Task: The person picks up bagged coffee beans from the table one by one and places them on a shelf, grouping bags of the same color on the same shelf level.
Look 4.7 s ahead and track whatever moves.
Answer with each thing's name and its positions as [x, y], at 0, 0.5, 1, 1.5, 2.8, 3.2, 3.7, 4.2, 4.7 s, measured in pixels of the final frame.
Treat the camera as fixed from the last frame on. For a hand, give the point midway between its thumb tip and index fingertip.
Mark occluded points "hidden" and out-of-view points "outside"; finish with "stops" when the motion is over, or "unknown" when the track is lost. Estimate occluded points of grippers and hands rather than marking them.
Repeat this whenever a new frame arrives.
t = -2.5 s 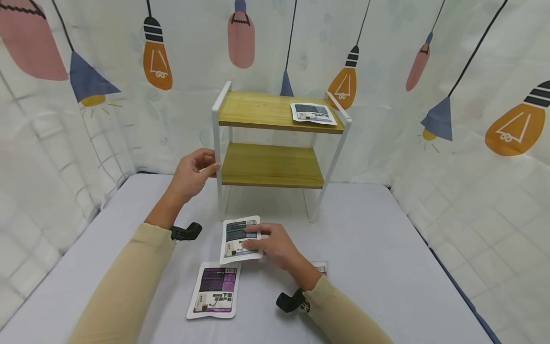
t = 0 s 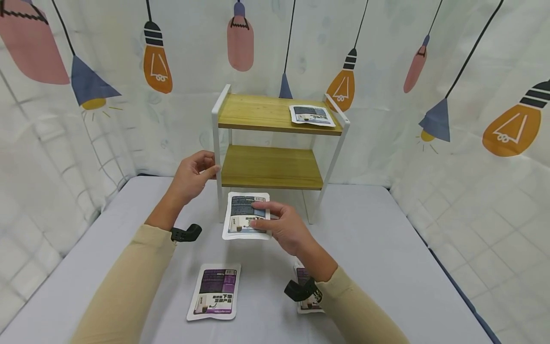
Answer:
white coffee bag with blue label: [247, 216] [248, 213] [249, 206] [250, 201] [255, 174] [256, 168] [254, 154] [251, 142] [250, 134]
right hand: [242, 216] [242, 213] [244, 206] [246, 200] [252, 171] [253, 165] [251, 150] [247, 136] [246, 128]

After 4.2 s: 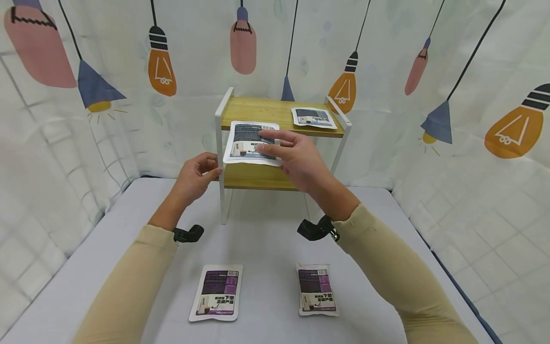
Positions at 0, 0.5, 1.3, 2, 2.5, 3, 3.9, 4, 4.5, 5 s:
white coffee bag with blue label: [253, 143] [253, 136] [252, 130] [252, 125] [252, 121] [253, 120] [253, 117] stops
right hand: [250, 138] [248, 130] [248, 129] [248, 124] [248, 120] stops

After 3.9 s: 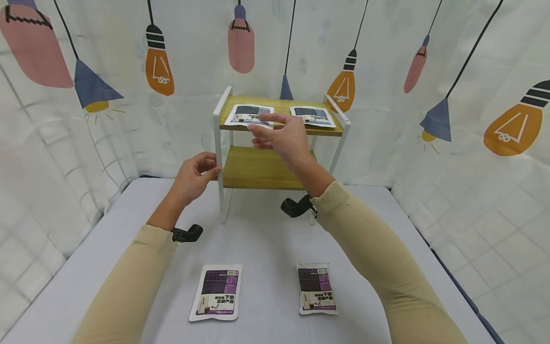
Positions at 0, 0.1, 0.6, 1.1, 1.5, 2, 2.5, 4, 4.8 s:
right hand: [243, 119] [243, 120] [243, 119] [244, 119] [244, 117] [243, 116] [245, 127] [266, 168] [276, 202]

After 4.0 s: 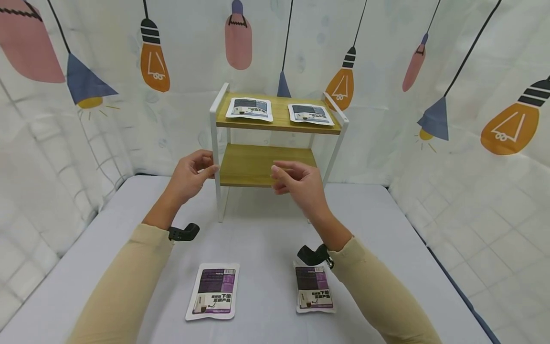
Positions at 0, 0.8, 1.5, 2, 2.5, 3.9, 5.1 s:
right hand: [263, 167] [273, 201] [287, 233] [296, 254] [304, 265] [304, 285] [303, 287]

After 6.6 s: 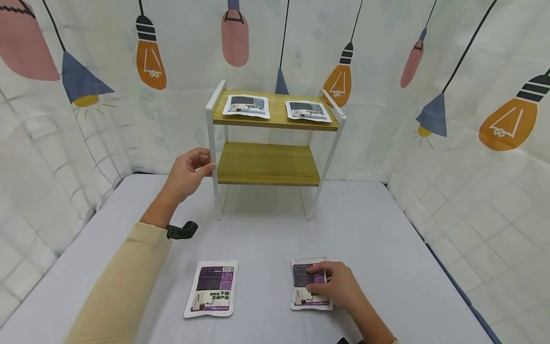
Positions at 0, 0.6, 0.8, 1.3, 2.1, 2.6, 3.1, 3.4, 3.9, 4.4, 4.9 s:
white coffee bag with purple label: [310, 284] [309, 282] [308, 282] [306, 276] [302, 268] [301, 261] [299, 255] [299, 251] [299, 243] [298, 235] [297, 227]
right hand: [299, 285] [299, 284] [298, 283] [297, 277] [294, 267] [292, 260] [291, 254] [291, 250] [291, 243] [291, 236] [290, 227]

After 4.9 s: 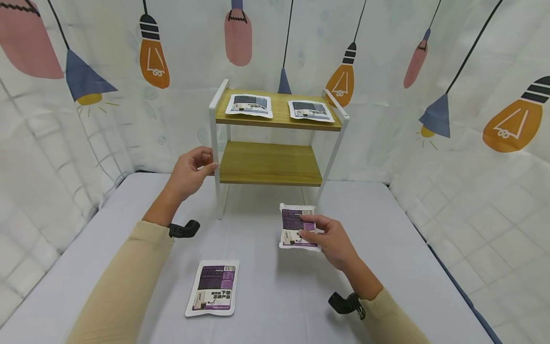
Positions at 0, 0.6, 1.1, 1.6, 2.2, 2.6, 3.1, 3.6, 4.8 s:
white coffee bag with purple label: [299, 226] [300, 215] [302, 204] [303, 195] [304, 191] [304, 189] [304, 187] [303, 186] [304, 183]
right hand: [292, 227] [293, 215] [295, 203] [297, 195] [297, 189] stops

